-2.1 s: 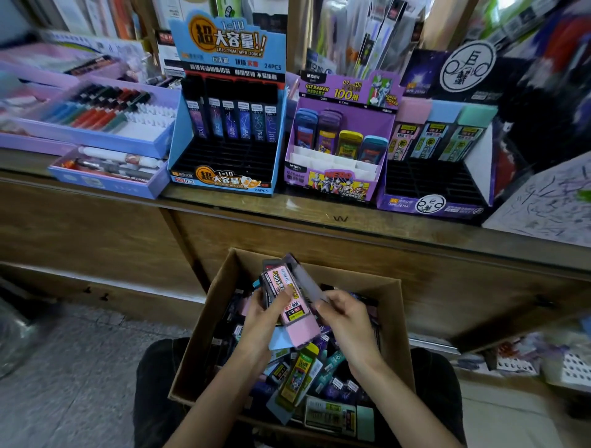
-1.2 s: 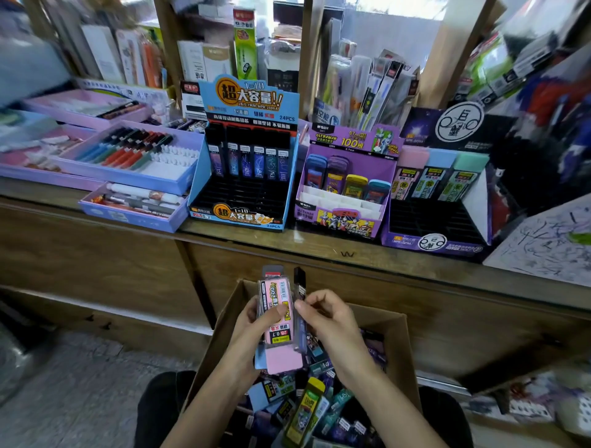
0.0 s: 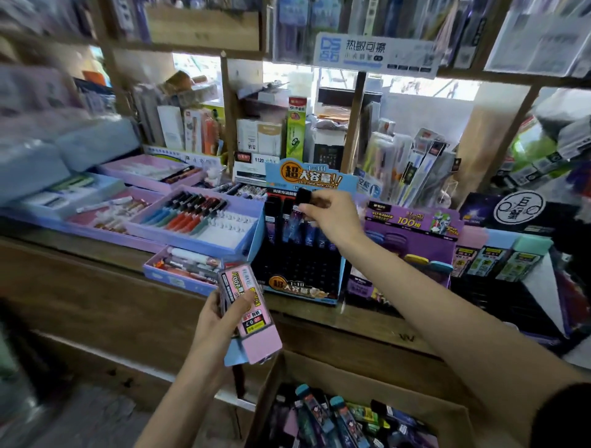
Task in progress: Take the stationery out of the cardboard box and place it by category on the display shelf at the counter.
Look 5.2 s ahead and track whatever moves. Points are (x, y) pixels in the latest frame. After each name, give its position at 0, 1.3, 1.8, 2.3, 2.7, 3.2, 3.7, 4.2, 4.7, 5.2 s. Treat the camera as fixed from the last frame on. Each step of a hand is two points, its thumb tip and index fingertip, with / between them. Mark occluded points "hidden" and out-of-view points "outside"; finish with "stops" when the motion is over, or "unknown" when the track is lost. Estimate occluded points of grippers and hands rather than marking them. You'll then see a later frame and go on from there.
blue-pink lead tube with black cap: (296, 216) (282, 229) stops
wide pink lead case: (251, 312) (265, 307) (312, 273) (381, 239) (524, 247) (473, 258) (465, 256) stops
dark blue lead tube with black cap: hidden (239, 293) (288, 319) (282, 310) (342, 309) (374, 312) (379, 314) (392, 318) (361, 309) (312, 210)
wide light blue lead case: (234, 334) (248, 334) (274, 327) (275, 312) (328, 311) (352, 315) (356, 315) (367, 327) (334, 319) (251, 304)
blue-capped cartoon lead case: hidden hidden hidden (270, 259) (327, 256) (353, 256) (358, 257) (377, 262) (342, 260) (248, 251)
left hand: (251, 299)/(248, 286) (265, 292)/(264, 283) (295, 295)/(292, 282) (286, 285)/(285, 277) (344, 285)/(335, 277) (371, 288)/(358, 274) (377, 292)/(365, 277) (396, 297)/(380, 282) (349, 290)/(350, 283) (257, 278)/(262, 272)
right hand: (299, 205)/(298, 203) (265, 321)/(270, 310) (330, 272)/(322, 267) (386, 225)/(392, 213) (520, 233)/(524, 223) (462, 246)/(458, 231) (465, 255)/(465, 231) (389, 265)/(397, 263) (353, 264)/(357, 272) (316, 190)/(320, 191)

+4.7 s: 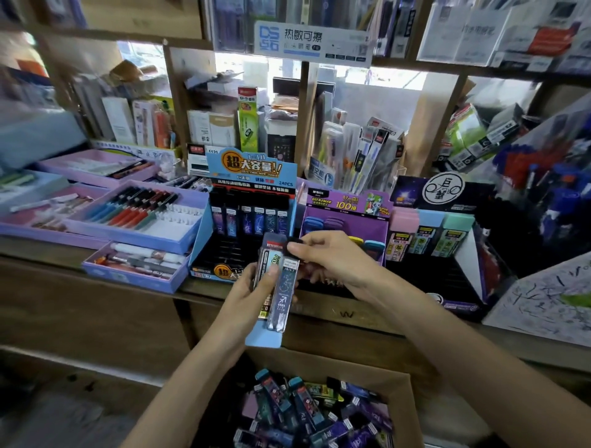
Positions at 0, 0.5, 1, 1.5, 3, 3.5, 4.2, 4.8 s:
dark blue lead tube with black cap: (284, 287) (256, 200) (246, 214) (242, 221) stops
wide light blue lead case: (266, 300) (191, 292) (183, 295) (190, 291) (389, 278) (444, 224) (426, 234) (425, 234)
blue-capped cartoon lead case: (274, 244) (184, 240) (174, 244) (182, 240) (353, 291) (344, 279) (346, 277) (347, 275)
purple lead tube with black cap: hidden hidden hidden hidden (333, 343) (326, 324) stops
left hand: (278, 271)/(284, 265) (195, 266)/(202, 260) (184, 269)/(194, 265) (189, 266)/(198, 259) (367, 307)/(363, 292) (345, 276)/(352, 280) (348, 275)/(352, 277) (358, 283)/(351, 270)
right hand: (286, 247)/(291, 255) (256, 178)/(259, 179) (238, 196)/(244, 193) (234, 213)/(251, 228) (397, 254)/(399, 240) (453, 208)/(450, 202) (435, 227)/(437, 219) (350, 251)/(352, 248)

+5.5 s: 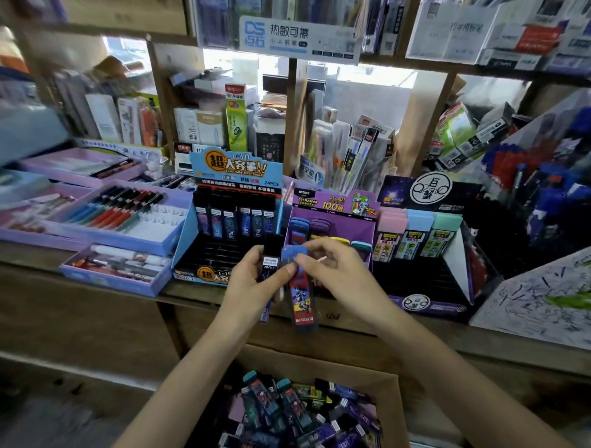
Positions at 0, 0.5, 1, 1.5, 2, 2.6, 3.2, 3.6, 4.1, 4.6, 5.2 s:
blue-capped cartoon lead case: (300, 287) (299, 216) (300, 231) stops
purple lead tube with black cap: (269, 275) (238, 283) (243, 286) (268, 284) (256, 204) (243, 223) stops
left hand: (294, 264)/(288, 255) (243, 256)/(256, 259) (247, 260)/(250, 266) (276, 264)/(284, 262) (229, 273)/(222, 246) (226, 279)/(222, 255) (221, 319)/(221, 303) (257, 441)/(255, 421) outside outside outside
right hand: (296, 254)/(294, 252) (301, 197)/(302, 193) (299, 219)/(303, 212) (279, 257)/(278, 255) (268, 184)/(270, 180) (248, 206)/(249, 201) (267, 258)/(262, 248) (325, 431)/(324, 424) outside outside/(316, 441) outside

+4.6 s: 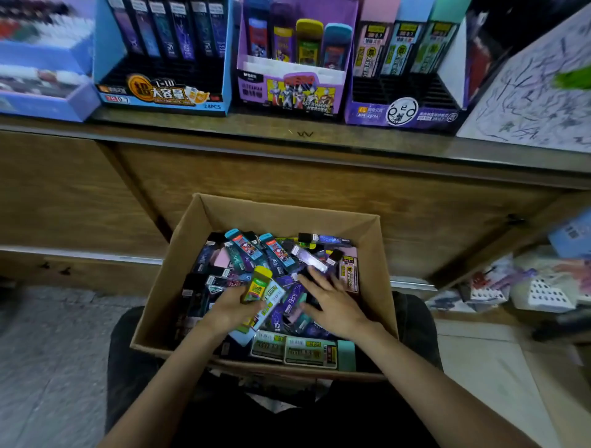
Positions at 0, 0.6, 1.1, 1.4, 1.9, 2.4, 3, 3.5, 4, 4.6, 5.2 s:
yellow lead case: (253, 296) (267, 280) (256, 272) (252, 267) (247, 266) (246, 267) (248, 256) (229, 214) (125, 73) (35, 19) (22, 20)
wide light blue lead case: (260, 312) (271, 294) (266, 281) (257, 281) (255, 278) (254, 278) (258, 281) (242, 246) (160, 132) (91, 86) (81, 87)
teal lead tube with black cap: hidden hidden hidden hidden hidden hidden (294, 279) (308, 251) (286, 120) outside (205, 25)
violet lead tube with black cap: hidden (320, 274) (320, 274) (320, 273) (319, 272) (318, 272) (271, 260) (255, 230) (175, 114) (108, 69) (100, 68)
gray-blue lead tube with black cap: hidden hidden hidden hidden hidden hidden hidden (249, 192) (163, 61) (85, 10) (76, 11)
left hand: (265, 301)/(263, 304) (278, 287)/(273, 281) (268, 278)/(264, 264) (266, 267)/(267, 263) (263, 265)/(264, 258) (263, 265)/(263, 258) (265, 244)/(270, 242) (253, 215)/(254, 208) (171, 99)/(178, 97) (98, 48)/(114, 51) (91, 51)/(106, 52)
right hand: (298, 302)/(297, 272) (320, 290)/(327, 274) (320, 287)/(323, 282) (326, 265)/(331, 266) (316, 258)/(326, 261) (314, 259)/(326, 265) (262, 268)/(263, 257) (278, 214)/(282, 212) (258, 50)/(251, 69) outside outside

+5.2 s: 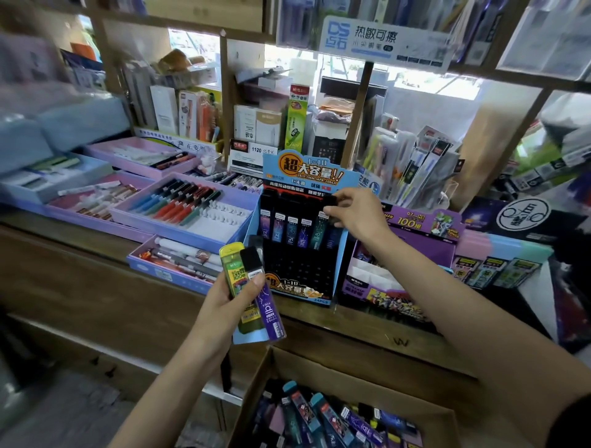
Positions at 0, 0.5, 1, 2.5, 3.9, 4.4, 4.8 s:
yellow lead case: (241, 287) (244, 287) (268, 289) (260, 284) (235, 288) (206, 291) (211, 292)
wide light blue lead case: (248, 311) (252, 312) (276, 316) (272, 293) (250, 298) (215, 299) (219, 302)
violet lead tube with black cap: (263, 294) (267, 294) (291, 302) (334, 231) (309, 219) (267, 220) (263, 224)
gray-blue lead tube with black cap: (256, 248) (260, 246) hidden (274, 244) (298, 242) (280, 224) (279, 228)
left hand: (261, 282)/(262, 269) (265, 281)/(266, 269) (291, 284)/(289, 269) (272, 270)/(278, 262) (246, 273)/(254, 260) (216, 278)/(225, 264) (220, 280)/(230, 266)
right hand: (326, 209)/(328, 200) (320, 220)/(329, 223) (273, 256)/(290, 253) (335, 214)/(341, 205) (320, 190)/(323, 193) (271, 198)/(271, 195) (262, 203)/(273, 215)

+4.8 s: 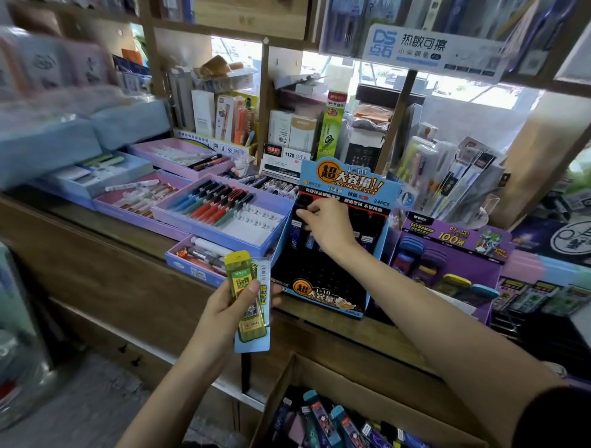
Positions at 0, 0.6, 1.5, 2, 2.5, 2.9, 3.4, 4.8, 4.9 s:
yellow lead case: (246, 296) (284, 302) (393, 309) (439, 315) (447, 321) (465, 332) (456, 322) (465, 287) (465, 287)
wide light blue lead case: (256, 307) (308, 294) (425, 350) (577, 311) (557, 295) (548, 297) (571, 303) stops
left hand: (256, 284)/(265, 271) (296, 290)/(308, 277) (411, 301)/(419, 291) (460, 310)/(454, 295) (464, 318)/(462, 317) (482, 331)/(479, 322) (472, 321)/(473, 308) (392, 376)/(391, 361) (371, 405)/(372, 387)
right hand: (297, 210)/(307, 221) (309, 257)/(308, 257) (423, 311)/(413, 309) outside (569, 284)/(569, 278) (568, 289)/(575, 311) (458, 294)/(463, 294) (485, 336)/(470, 324) (468, 400)/(455, 388)

